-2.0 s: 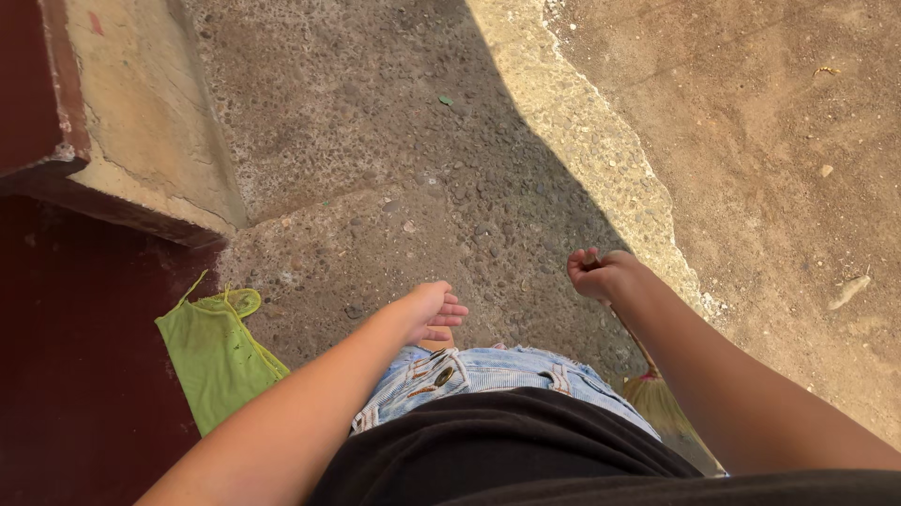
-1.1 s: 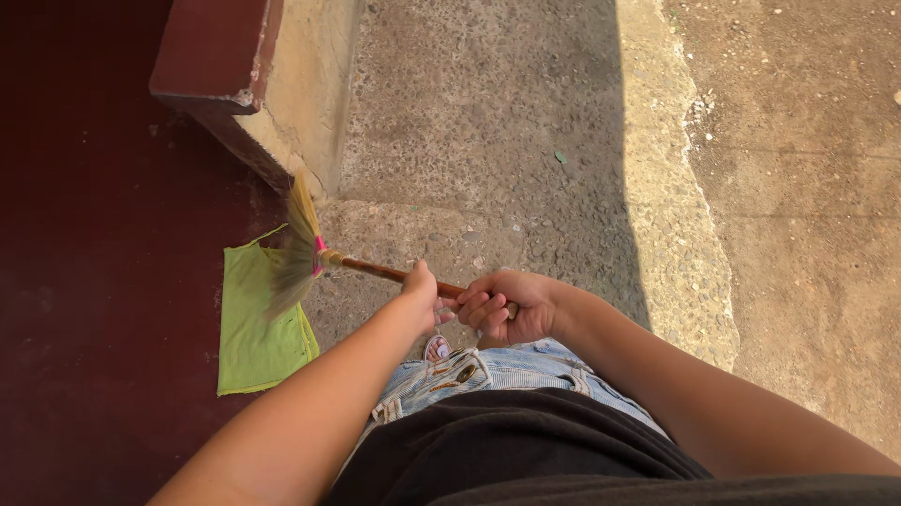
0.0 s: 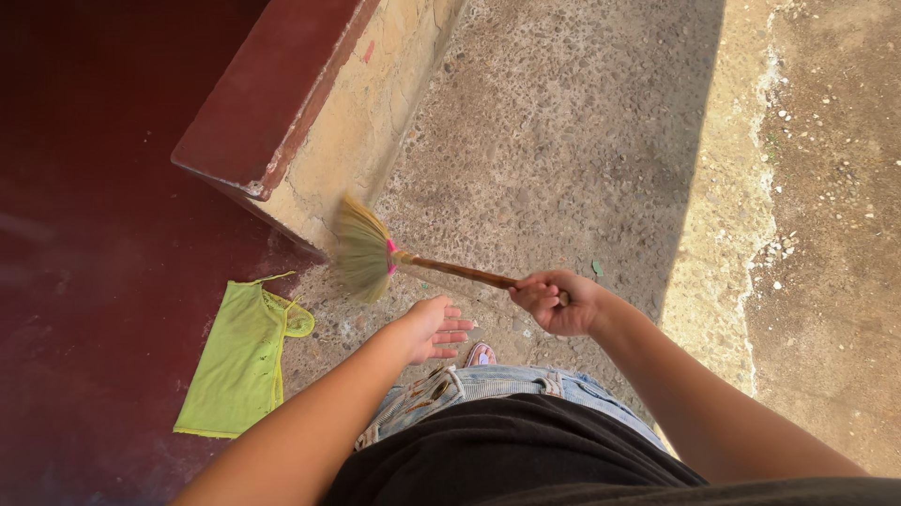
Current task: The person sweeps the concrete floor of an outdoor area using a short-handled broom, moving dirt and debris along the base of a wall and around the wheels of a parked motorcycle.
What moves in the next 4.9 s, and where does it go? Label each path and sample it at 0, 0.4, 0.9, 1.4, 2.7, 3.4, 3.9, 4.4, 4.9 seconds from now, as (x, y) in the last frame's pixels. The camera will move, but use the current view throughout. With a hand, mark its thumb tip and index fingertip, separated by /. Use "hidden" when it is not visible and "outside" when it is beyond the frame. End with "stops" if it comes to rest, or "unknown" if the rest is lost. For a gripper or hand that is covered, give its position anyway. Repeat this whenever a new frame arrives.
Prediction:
short-handled grass broom with pink binding: (396, 256) (599, 236) (407, 149) (566, 133) (389, 71) outside (471, 12) outside (484, 4)
left hand: (447, 302)/(460, 314) (440, 273)/(449, 286) (435, 241)/(445, 254) (441, 205)/(451, 222) (447, 97)/(459, 113) (473, 46)/(484, 68) (481, 33)/(482, 50) (476, 29)/(476, 52) (487, 22)/(489, 42)
right hand: (521, 282)/(516, 286) (584, 246)/(575, 250) (503, 189)/(497, 189) (520, 166)/(522, 160) (461, 59)/(475, 49) (525, 22)/(528, 16) (534, 1)/(521, 12) outside (547, 1)/(538, 11)

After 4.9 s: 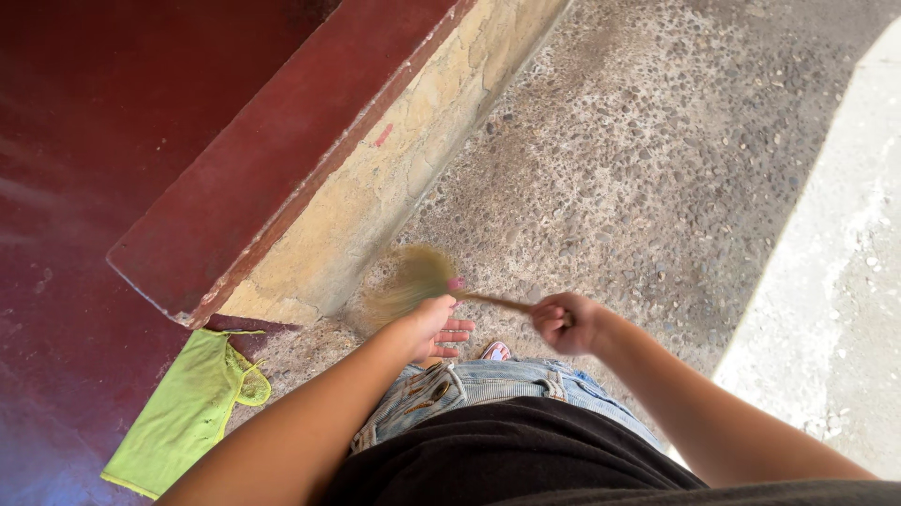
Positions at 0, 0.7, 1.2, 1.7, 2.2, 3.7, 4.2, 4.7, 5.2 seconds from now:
short-handled grass broom with pink binding: (450, 285) (462, 211) (636, 318) (456, 253) (649, 435) (432, 224) (614, 378) (512, 255) (657, 416)
left hand: (454, 301)/(459, 311) (461, 282)/(459, 294) (450, 285)/(451, 296) (454, 285)/(455, 300) (456, 293)/(456, 304) (486, 287)/(484, 313) (511, 302)/(502, 319) stops
right hand: (537, 303)/(522, 311) (534, 277)/(521, 276) (575, 317)/(579, 320) (527, 336)/(524, 336) (559, 413)/(563, 411) (492, 319)/(490, 321) (604, 396)/(609, 404) (561, 367)/(560, 367) (597, 392)/(597, 396)

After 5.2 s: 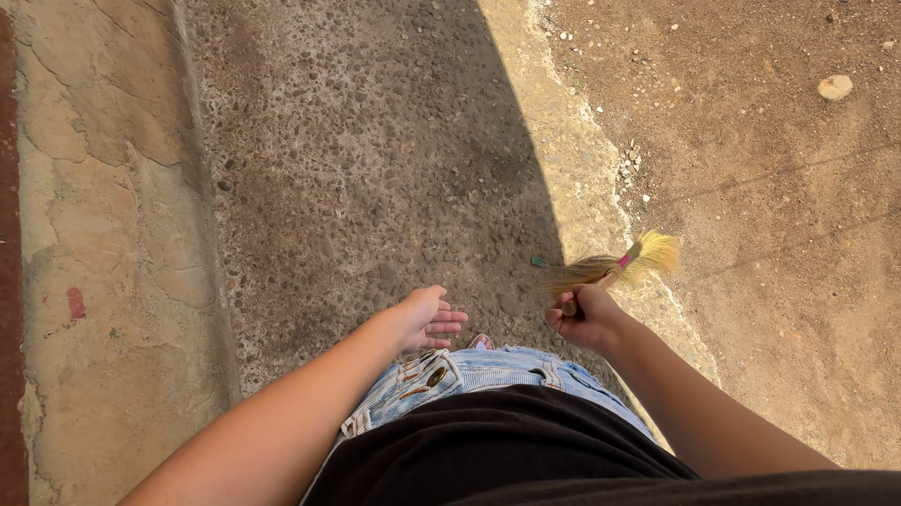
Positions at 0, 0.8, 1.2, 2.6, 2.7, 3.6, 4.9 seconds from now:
short-handled grass broom with pink binding: (621, 264) (483, 272) (562, 237) (216, 253) (204, 294) (254, 156) (333, 166)
left hand: (441, 292)/(449, 308) (446, 290)/(456, 307) (440, 300)/(450, 316) (339, 268)/(362, 275) (329, 267)/(361, 274) (340, 214)/(367, 230) (364, 175)/(384, 193)
right hand: (570, 291)/(573, 294) (550, 309)/(558, 308) (536, 329)/(538, 337) (368, 272)/(385, 265) (344, 270)/(361, 260) (363, 181)/(375, 174) (429, 152)/(413, 170)

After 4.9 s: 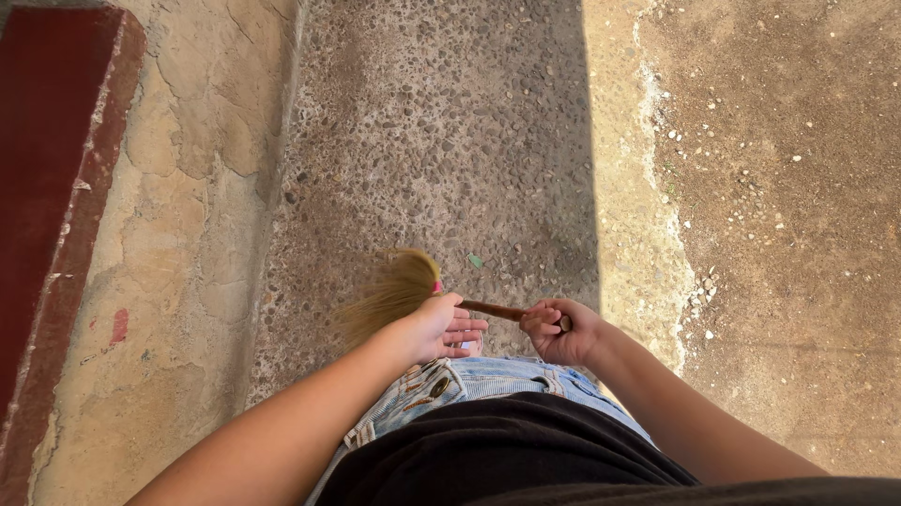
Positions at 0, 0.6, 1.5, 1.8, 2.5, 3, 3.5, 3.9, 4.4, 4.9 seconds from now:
short-handled grass broom with pink binding: (432, 288) (437, 189) (338, 193) (305, 133) (293, 152) outside (476, 25) outside (455, 115) (446, 125)
left hand: (457, 299)/(468, 315) (426, 272)/(438, 292) (327, 289)/(342, 288) (321, 264)/(345, 269) (330, 191)/(336, 193) (335, 136)/(357, 159) (369, 92)/(389, 119) (361, 94)/(387, 124) (364, 124)/(388, 156) (354, 188)/(385, 214)
right hand: (535, 310)/(511, 321) (493, 274)/(504, 271) (371, 199)/(373, 200) (349, 205)/(345, 202) (357, 128)/(351, 131) (342, 47)/(345, 38) (474, 34)/(463, 39) (400, 55)/(406, 48) (480, 133)/(467, 130) (447, 180)/(455, 179)

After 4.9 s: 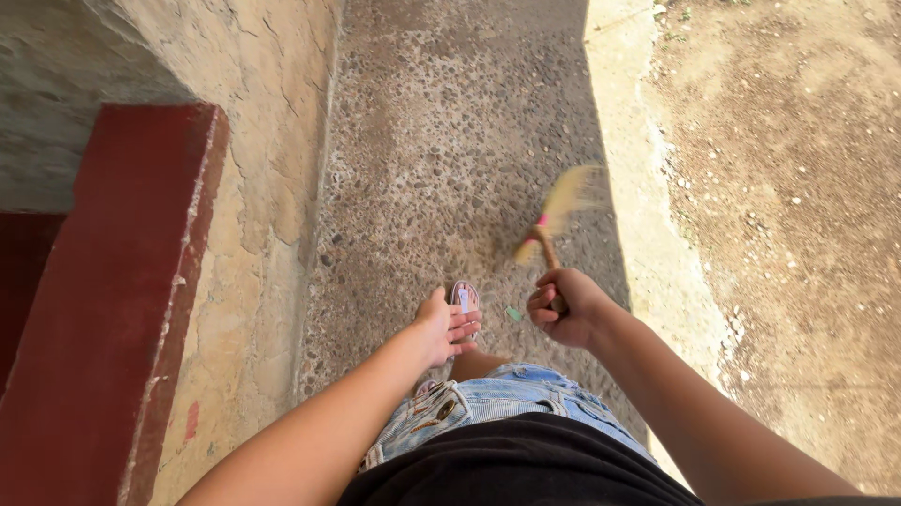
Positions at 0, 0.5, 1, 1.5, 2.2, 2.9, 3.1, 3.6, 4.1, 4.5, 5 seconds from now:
short-handled grass broom with pink binding: (541, 229) (404, 365) (659, 307) (442, 381) (535, 327) (680, 328) (560, 323) (626, 345) (559, 322) (544, 344) (524, 258)
left hand: (441, 288)/(468, 308) (466, 351)/(468, 364) (492, 370)/(496, 376) (510, 370)/(516, 392) (515, 375)/(523, 392) (509, 373)/(519, 386) (511, 366)/(521, 382) (516, 376)/(525, 390) (520, 370)/(527, 385) (524, 363)/(530, 378) (472, 303)/(481, 326)
right hand: (545, 282)/(555, 282) (526, 368)/(531, 371) (580, 371)/(589, 374) (569, 381)/(565, 387) (578, 400)/(598, 402) (611, 376)/(619, 382) (578, 395)/(587, 396) (676, 355)/(654, 352) (580, 382)/(595, 386) (618, 365)/(600, 370) (523, 317)/(537, 318)

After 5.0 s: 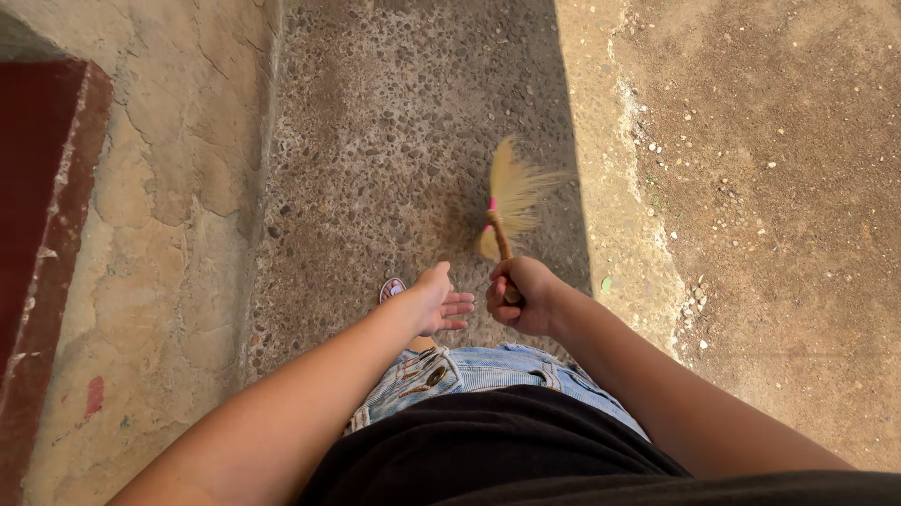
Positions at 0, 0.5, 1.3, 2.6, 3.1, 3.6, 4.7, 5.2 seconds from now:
short-handled grass broom with pink binding: (494, 215) (396, 160) (298, 47) (543, 56) outside (478, 17) (515, 21) outside
left hand: (443, 264)/(454, 289) (417, 192)/(426, 206) (389, 106)/(418, 126) (431, 68)/(448, 86) (405, 23)/(417, 41) (413, 30)/(424, 48) (420, 22)/(423, 44) (437, 20)/(448, 48)
right hand: (493, 277)/(506, 278) (463, 181)/(469, 178) (406, 81)/(414, 77) (565, 51)/(560, 47) outside (504, 27)/(490, 35) (517, 48)/(515, 44) outside

